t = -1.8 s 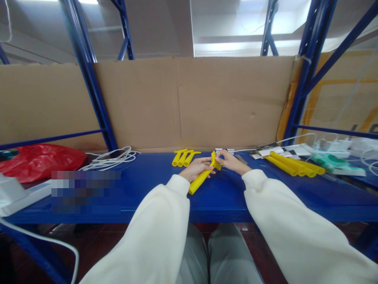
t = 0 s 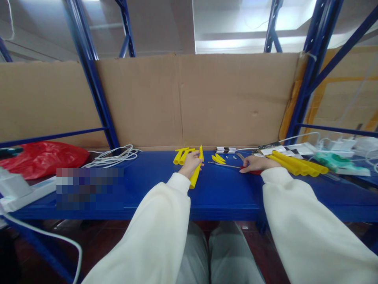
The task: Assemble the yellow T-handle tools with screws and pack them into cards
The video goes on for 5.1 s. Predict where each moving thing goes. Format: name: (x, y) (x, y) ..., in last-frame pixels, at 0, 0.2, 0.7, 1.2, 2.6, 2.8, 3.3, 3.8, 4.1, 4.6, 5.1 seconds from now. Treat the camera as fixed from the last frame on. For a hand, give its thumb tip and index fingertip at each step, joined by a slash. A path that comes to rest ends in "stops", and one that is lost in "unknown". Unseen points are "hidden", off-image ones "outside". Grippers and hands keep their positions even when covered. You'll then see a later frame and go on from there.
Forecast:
red-handled screwdriver: (237, 167) (237, 167) (237, 162) (236, 161) stops
right hand: (238, 171)/(244, 169) (238, 172)/(244, 169) (237, 167)/(241, 164) (235, 166)/(239, 162) (238, 163)/(241, 160) (239, 162)/(241, 159) (239, 163)/(242, 160) (238, 162)/(241, 159) (239, 162)/(242, 160) (238, 163)/(241, 160) (236, 162)/(241, 163)

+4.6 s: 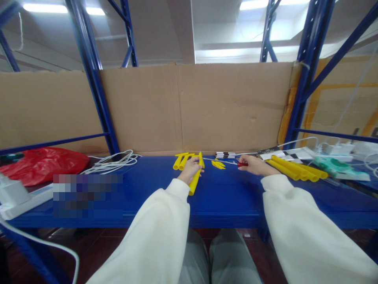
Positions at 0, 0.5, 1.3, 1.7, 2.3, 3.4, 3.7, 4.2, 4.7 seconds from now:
right hand: (238, 168)/(241, 165) (236, 167)/(241, 167) (234, 167)/(241, 167) (234, 165)/(242, 168) (234, 168)/(240, 169) (234, 169)/(239, 167) (232, 167)/(237, 170) stops

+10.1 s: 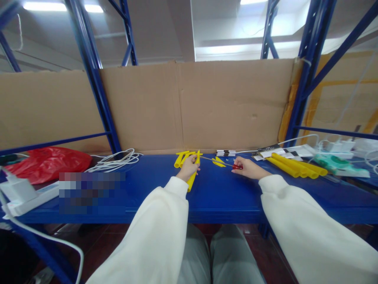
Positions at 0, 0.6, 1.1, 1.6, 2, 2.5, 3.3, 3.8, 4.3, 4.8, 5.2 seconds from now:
yellow T-handle tool: (193, 175) (193, 176) (193, 175) (194, 175) (194, 175) (194, 174) (196, 174) (200, 174) stops
red-handled screwdriver: (231, 165) (231, 165) (232, 165) (232, 166) (232, 166) (232, 165) (233, 169) (240, 169) (243, 168) (242, 168) (235, 167)
left hand: (201, 163)/(198, 155) (204, 159)/(199, 155) (201, 163)/(198, 155) (202, 161)/(197, 155) (202, 161)/(198, 156) (202, 162)/(198, 154) (202, 172)/(205, 161) (202, 168)/(203, 160) (206, 172)/(211, 169) (205, 166)/(209, 165) (203, 164)/(208, 163)
right hand: (231, 170)/(235, 167) (230, 168)/(233, 169) (231, 169)/(236, 166) (231, 168)/(234, 170) (230, 168)/(234, 171) (231, 167)/(234, 169) (234, 171)/(235, 171) (244, 169)/(242, 171) (247, 168)/(244, 168) (243, 168)/(241, 165) (236, 155)/(235, 154)

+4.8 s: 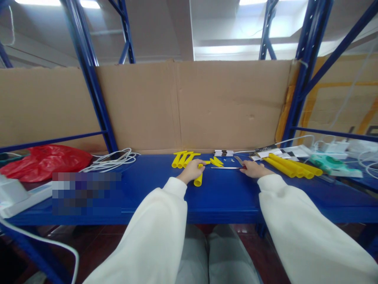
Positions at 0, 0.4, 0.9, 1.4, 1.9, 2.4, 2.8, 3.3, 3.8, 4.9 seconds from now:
yellow T-handle tool: (199, 174) (199, 173) (199, 174) (199, 174) (200, 173) (200, 173) (200, 173) (200, 173) (200, 173) (188, 159)
black and white packaging card: hidden hidden hidden (227, 153) (218, 138) (208, 153) (209, 151) (205, 149) (207, 148) (211, 148)
left hand: (203, 166)/(207, 165) (200, 164)/(206, 163) (200, 164)/(205, 164) (201, 164)/(206, 164) (201, 156)/(199, 149) (201, 157)/(204, 154) (203, 153)/(205, 155) (201, 154)/(203, 152) unknown
right hand: (240, 168)/(238, 166) (234, 155)/(233, 155) (226, 149)/(233, 148) (229, 151)/(232, 148) (224, 141)/(225, 138) (213, 154)/(215, 147) (213, 153)/(218, 145) (212, 152)/(216, 153) (212, 148)/(217, 154) (219, 143)/(221, 150)

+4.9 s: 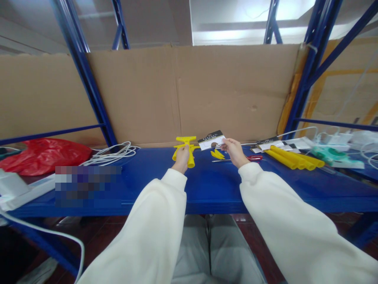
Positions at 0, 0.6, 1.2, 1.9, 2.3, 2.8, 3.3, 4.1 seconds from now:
yellow T-handle tool: (188, 151) (181, 150) (185, 151) (209, 162) (212, 162) (218, 163) stops
black and white packaging card: (211, 140) (204, 149) (201, 153) (202, 152) (204, 151) (206, 148) (203, 148) (200, 151)
left hand: (189, 143)/(192, 145) (187, 142)/(185, 143) (187, 144)/(187, 142) (197, 146)/(196, 144) (198, 148)/(198, 144) (206, 152)/(205, 151) (203, 150)/(198, 146) (197, 149)/(193, 145)
right hand: (219, 136)/(222, 143) (211, 142)/(213, 148) (209, 149)/(209, 151) (209, 147)/(211, 151) (210, 145)/(212, 149) (212, 144)/(213, 147) (210, 150)/(211, 144) (207, 163)/(204, 153)

